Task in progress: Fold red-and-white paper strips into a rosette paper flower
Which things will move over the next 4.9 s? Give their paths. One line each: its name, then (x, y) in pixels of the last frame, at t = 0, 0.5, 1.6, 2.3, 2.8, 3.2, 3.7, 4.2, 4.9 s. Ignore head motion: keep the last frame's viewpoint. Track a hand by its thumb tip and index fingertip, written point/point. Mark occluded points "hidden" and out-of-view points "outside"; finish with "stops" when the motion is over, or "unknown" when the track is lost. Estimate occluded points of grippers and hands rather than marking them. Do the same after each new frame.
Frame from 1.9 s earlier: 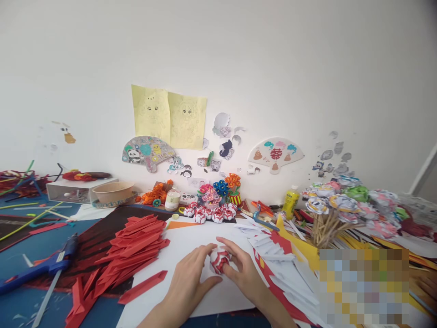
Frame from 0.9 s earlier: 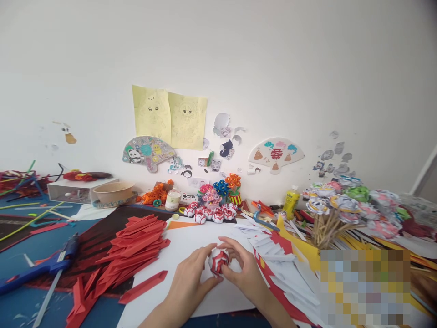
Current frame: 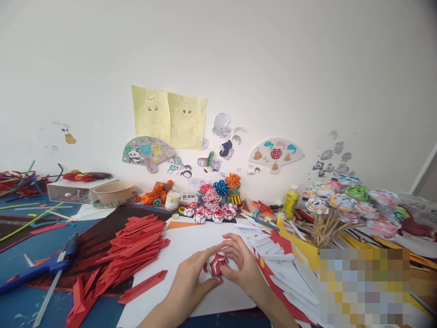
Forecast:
red-and-white paper rosette flower: (217, 265) (213, 261) (213, 256) (213, 258) (216, 255) (219, 255) (223, 255) (221, 258) (218, 262)
left hand: (217, 278)/(221, 248) (215, 270)/(216, 249) (217, 268)/(214, 241) (220, 270)/(217, 248) (219, 270)/(214, 242) (218, 269)/(214, 245) (216, 270)/(216, 247) (210, 259)/(213, 252) (205, 262)/(210, 252)
right hand: (220, 267)/(226, 238) (226, 252)/(221, 242) (225, 257)/(221, 242) (224, 260)/(219, 243) (223, 270)/(219, 241) (223, 273)/(218, 239) (226, 268)/(221, 237) (222, 268)/(218, 242) (228, 276)/(216, 249)

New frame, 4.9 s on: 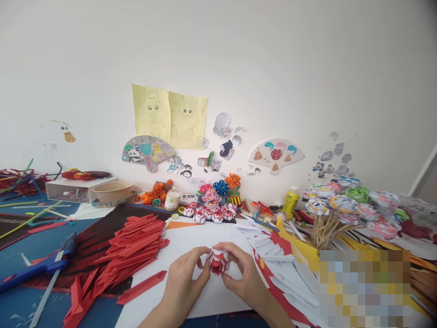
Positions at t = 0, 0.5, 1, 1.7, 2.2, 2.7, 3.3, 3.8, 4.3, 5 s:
red-and-white paper rosette flower: (218, 262) (219, 265) (219, 262) (220, 260) (219, 258) (220, 258) (218, 262) (218, 269) (217, 272) (221, 261)
left hand: (205, 262)/(211, 253) (206, 260)/(210, 256) (209, 261)/(211, 254) (206, 262)/(215, 256) (204, 257)/(212, 250) (206, 259)/(213, 254) (206, 261)/(212, 254) (208, 257)/(211, 261) (211, 257)/(211, 263) (207, 248)/(213, 253)
right hand: (229, 276)/(216, 249) (230, 280)/(216, 255) (230, 277)/(218, 253) (225, 271)/(219, 249) (224, 270)/(219, 246) (225, 269)/(219, 246) (227, 276)/(218, 253) (232, 283)/(215, 261) (228, 287)/(216, 266) (225, 272)/(220, 250)

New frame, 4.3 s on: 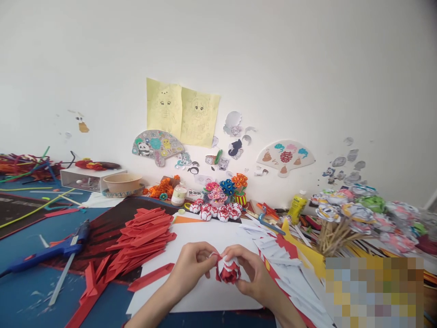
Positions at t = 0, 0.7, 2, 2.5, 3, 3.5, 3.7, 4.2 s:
red-and-white paper rosette flower: (227, 270) (231, 258) (235, 255) stops
left hand: (221, 254)/(220, 260) (218, 245)/(223, 250) (222, 258)/(221, 251) (220, 260)/(224, 255) (223, 264)/(227, 257) (224, 264)/(225, 264) (223, 264)/(225, 268) (222, 264)/(226, 260)
right hand: (238, 284)/(227, 263) (235, 270)/(231, 248) (241, 263)/(230, 239) (238, 262)/(228, 237) (242, 261)/(228, 244) (238, 261)/(227, 252) (238, 260)/(227, 254) (241, 257)/(229, 245)

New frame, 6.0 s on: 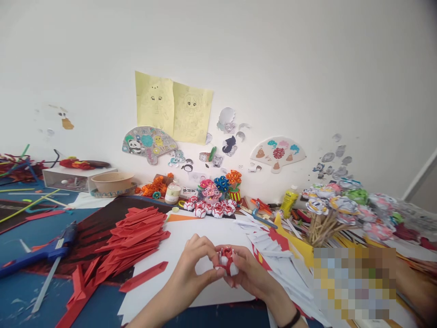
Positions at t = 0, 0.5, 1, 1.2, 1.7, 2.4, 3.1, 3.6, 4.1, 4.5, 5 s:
red-and-white paper rosette flower: (227, 261) (226, 266) (224, 272) (225, 265) (225, 267) (223, 241) (224, 242) (225, 243) (225, 248) stops
left hand: (226, 268)/(218, 270) (228, 268)/(218, 268) (231, 272)/(220, 264) (229, 272)/(222, 256) (229, 276)/(224, 254) (216, 254)/(215, 233) (212, 251)/(219, 238) (214, 252)/(216, 238) (213, 254)/(218, 243) (212, 251)/(218, 247) (220, 255)/(218, 243)
right hand: (233, 252)/(216, 250) (232, 262)/(213, 258) (231, 266)/(212, 262) (233, 261)/(213, 258) (238, 270)/(214, 255) (229, 253)/(222, 227) (221, 254)/(222, 230) (219, 257)/(222, 235) (218, 263)/(221, 240) (218, 266)/(220, 245) (226, 265)/(219, 241)

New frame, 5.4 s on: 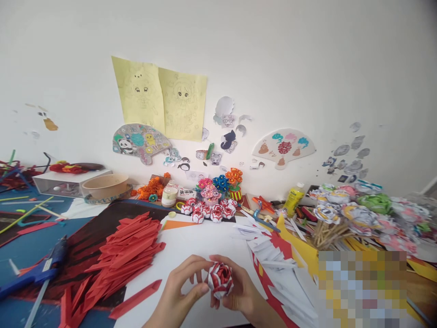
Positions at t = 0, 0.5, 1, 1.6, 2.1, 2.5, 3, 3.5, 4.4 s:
red-and-white paper rosette flower: (219, 278) (216, 272) (218, 272) (217, 274) (217, 274) (217, 274) (217, 273) (217, 269) (217, 265)
left hand: (210, 285)/(215, 267) (212, 279)/(211, 264) (210, 275)/(212, 264) (210, 273)/(208, 269) (211, 276)/(201, 284) (212, 275)/(210, 266) (211, 272)/(211, 261) (205, 283)/(214, 257) (205, 278)/(211, 257)
right hand: (225, 310)/(211, 260) (220, 290)/(213, 256) (216, 279)/(210, 257) (213, 286)/(210, 253) (214, 284)/(210, 254) (212, 289)/(211, 253) (214, 294)/(212, 251) (215, 286)/(215, 248) (213, 280)/(216, 249)

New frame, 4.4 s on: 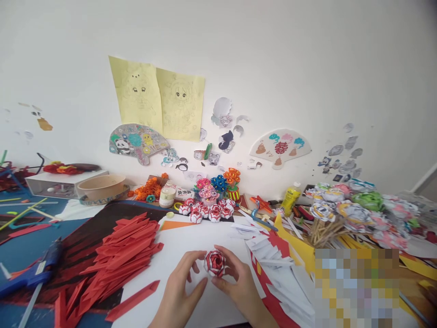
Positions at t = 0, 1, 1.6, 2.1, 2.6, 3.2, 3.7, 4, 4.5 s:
red-and-white paper rosette flower: (215, 263) (223, 250) (265, 248) (234, 230) (206, 216) stops
folded white paper strip: hidden hidden hidden hidden hidden hidden hidden (248, 238) (213, 241)
left hand: (203, 277)/(209, 256) (197, 273)/(206, 264) (202, 277)/(209, 266) (203, 284)/(217, 279) (207, 288)/(212, 295) (203, 293)/(208, 300) (207, 293)/(214, 300) (209, 291)/(216, 299) (213, 242)/(216, 249)
right hand: (211, 279)/(215, 248) (226, 262)/(226, 238) (267, 260)/(265, 237) (234, 239)/(233, 221) (204, 222)/(208, 213) (220, 226)/(219, 216) (242, 241)/(237, 243) (243, 229)/(242, 229) (211, 241)/(214, 247)

